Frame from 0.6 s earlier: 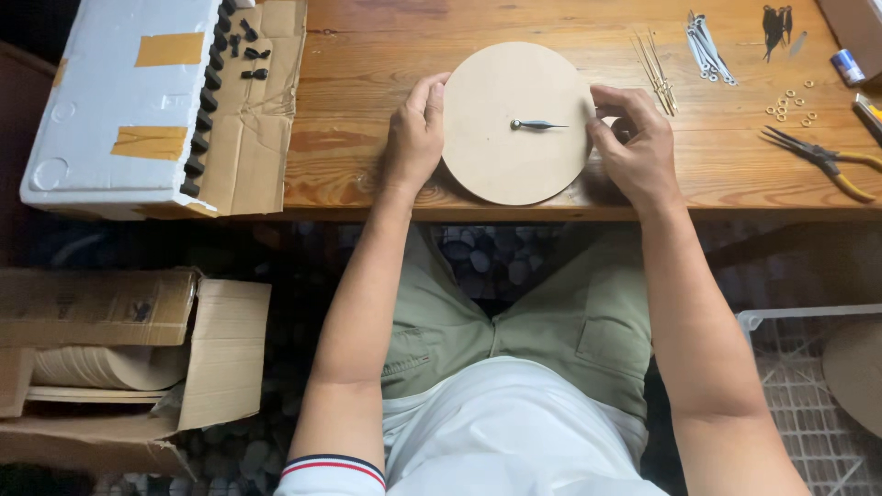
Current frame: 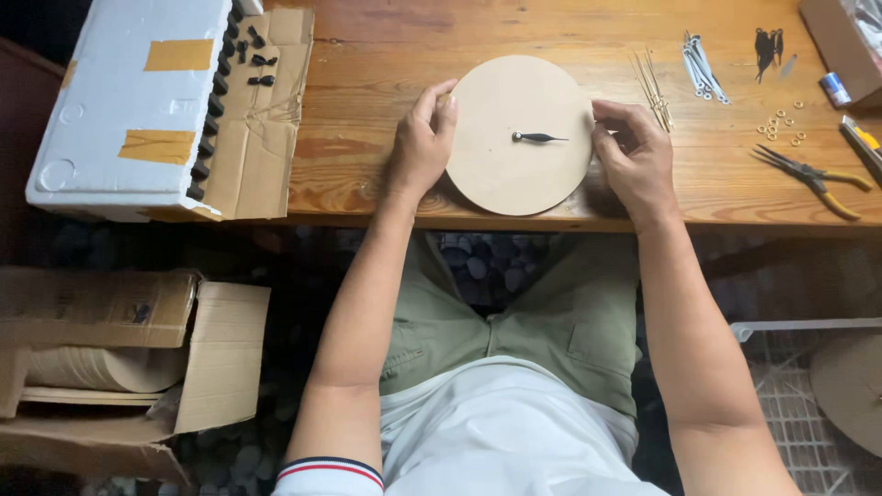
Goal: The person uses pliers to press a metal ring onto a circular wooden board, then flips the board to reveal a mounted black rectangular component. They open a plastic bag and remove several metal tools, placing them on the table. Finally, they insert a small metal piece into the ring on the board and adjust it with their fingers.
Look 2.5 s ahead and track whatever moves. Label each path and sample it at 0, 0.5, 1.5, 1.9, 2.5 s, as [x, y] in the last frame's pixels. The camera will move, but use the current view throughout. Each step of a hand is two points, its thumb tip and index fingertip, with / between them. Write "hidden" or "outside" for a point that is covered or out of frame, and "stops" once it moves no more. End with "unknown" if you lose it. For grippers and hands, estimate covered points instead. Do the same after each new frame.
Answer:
round wooden clock board with hands: [520, 135] [520, 134] [515, 128] [513, 109] [509, 123]
left hand: [453, 104]/[456, 87] [444, 95]/[447, 76] [437, 95]/[428, 69] [417, 87]/[435, 75] [415, 109]/[428, 93]
right hand: [595, 128]/[593, 106] [598, 125]/[598, 100] [591, 119]/[583, 102] [600, 95]/[586, 81] [592, 109]/[572, 98]

